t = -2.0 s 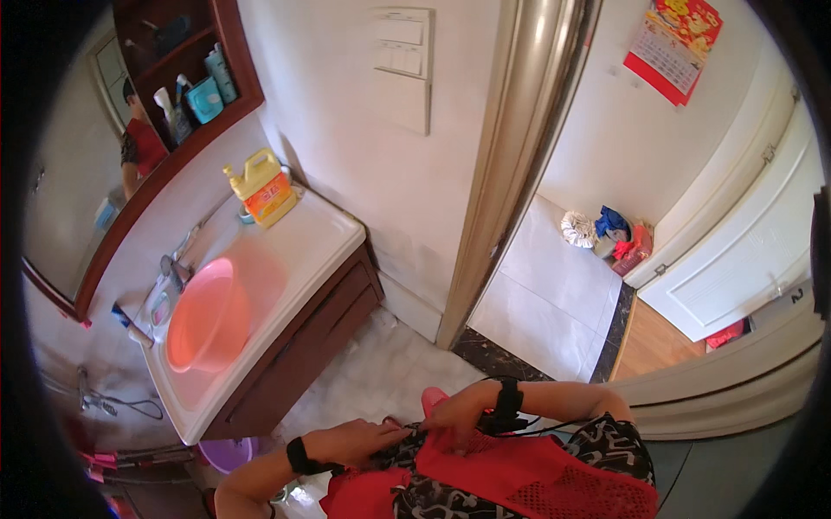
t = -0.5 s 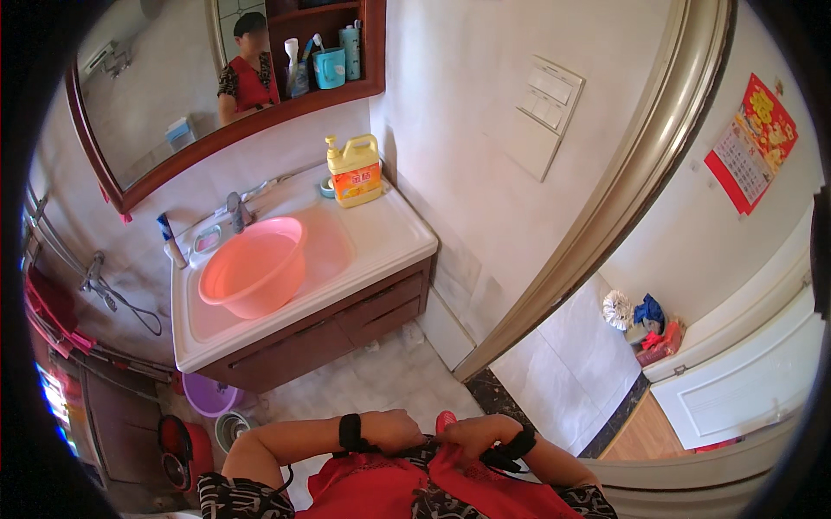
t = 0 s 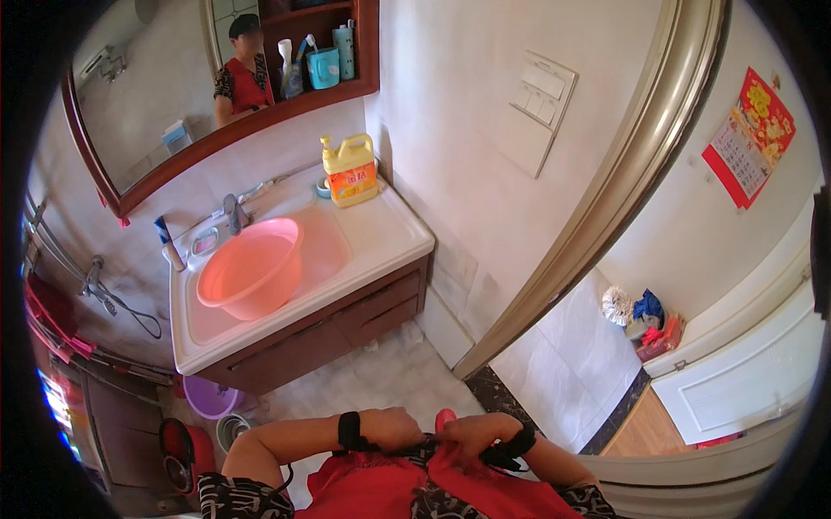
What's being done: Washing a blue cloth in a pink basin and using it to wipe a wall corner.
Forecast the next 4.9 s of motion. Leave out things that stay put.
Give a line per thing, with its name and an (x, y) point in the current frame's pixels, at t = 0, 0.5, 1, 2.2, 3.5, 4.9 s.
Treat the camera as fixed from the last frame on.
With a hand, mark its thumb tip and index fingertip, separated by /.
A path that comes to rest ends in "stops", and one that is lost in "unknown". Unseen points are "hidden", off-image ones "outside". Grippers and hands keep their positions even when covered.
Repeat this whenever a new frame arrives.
left hand: (400, 443)/(407, 439) (395, 447)/(409, 442) (394, 447)/(407, 441) (369, 450)/(405, 444) (357, 427)/(390, 416) (366, 429)/(403, 417)
right hand: (462, 468)/(433, 444) (461, 467)/(435, 444) (459, 466)/(431, 446) (436, 479)/(417, 450) (432, 442)/(411, 422) (440, 443)/(420, 422)

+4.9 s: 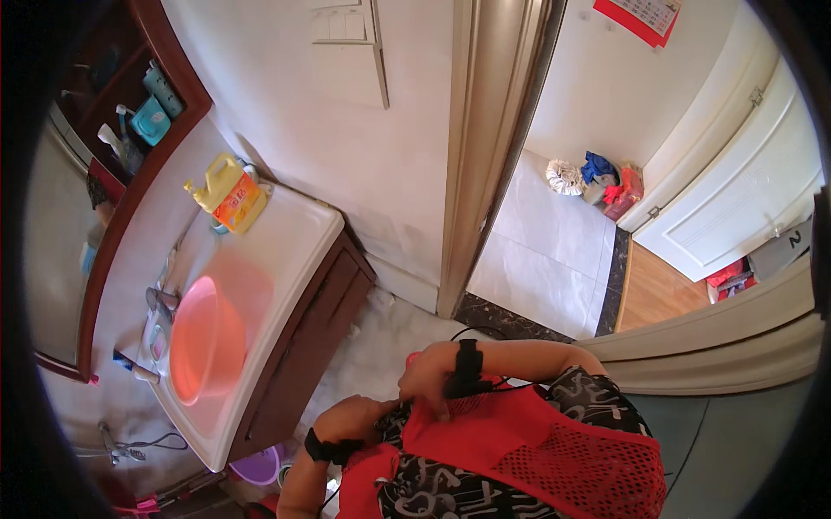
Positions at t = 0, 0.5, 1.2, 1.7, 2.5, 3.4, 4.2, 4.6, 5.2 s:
right hand: (448, 416)/(421, 402) (453, 414)/(420, 403) (456, 414)/(420, 403) (456, 413)/(423, 403) (452, 422)/(419, 407) (455, 426)/(413, 416) (441, 423)/(402, 412) stops

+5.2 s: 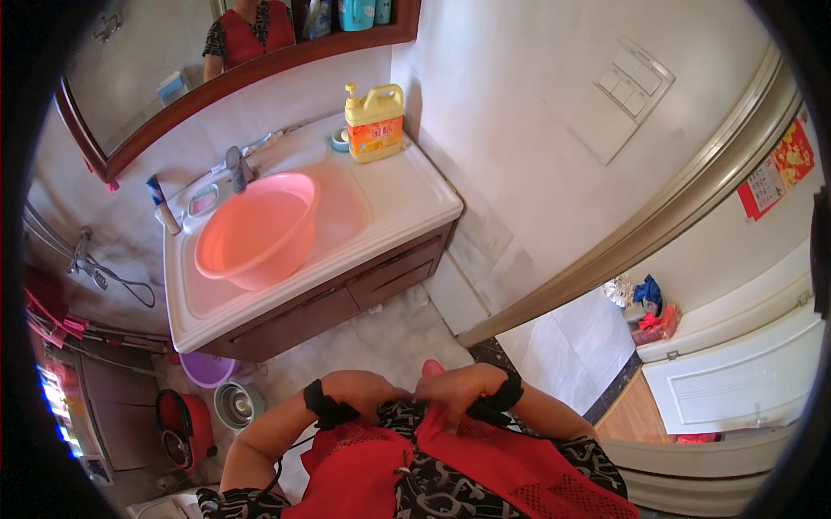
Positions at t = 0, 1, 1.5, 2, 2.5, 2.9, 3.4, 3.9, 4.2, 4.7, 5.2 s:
left hand: (378, 426)/(415, 400) (377, 421)/(392, 406) (376, 422)/(393, 406) (372, 423)/(395, 402) (363, 426)/(388, 406) (351, 433)/(379, 416) (349, 437)/(376, 419) (351, 437)/(378, 419) (350, 435)/(378, 419) (340, 439)/(370, 423) (346, 442)/(370, 427)
right hand: (455, 431)/(417, 404) (454, 428)/(399, 399) (453, 432)/(397, 397) (450, 432)/(393, 396) (441, 437)/(385, 402) (429, 451)/(371, 414) (426, 449)/(365, 417) (428, 452)/(369, 418) (425, 451)/(369, 417) (418, 458)/(361, 423) (422, 453)/(369, 420)

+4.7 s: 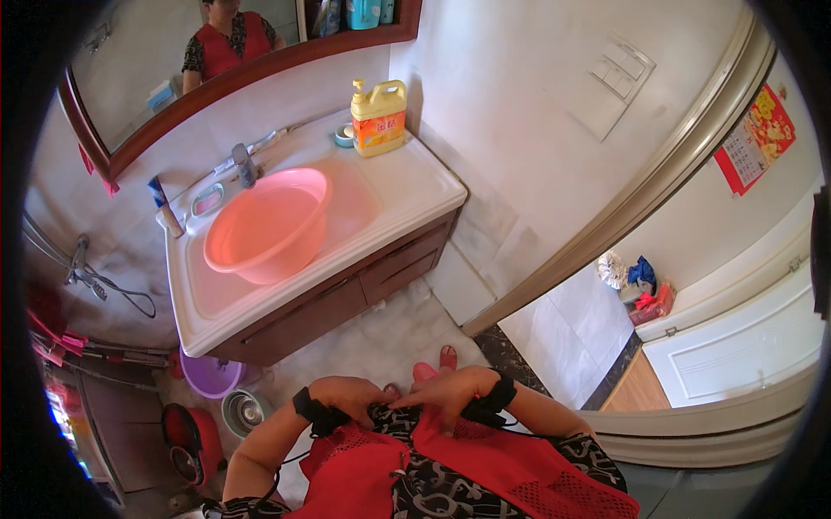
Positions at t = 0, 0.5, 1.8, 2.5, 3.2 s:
left hand: (370, 427)/(397, 408) (376, 429)/(398, 412) (376, 429)/(400, 411) (393, 416)/(419, 389) (410, 389)/(432, 365)
right hand: (451, 435)/(391, 406) (453, 431)/(397, 404) (458, 431)/(396, 407) (512, 328)/(511, 329) (683, 215)/(680, 221)

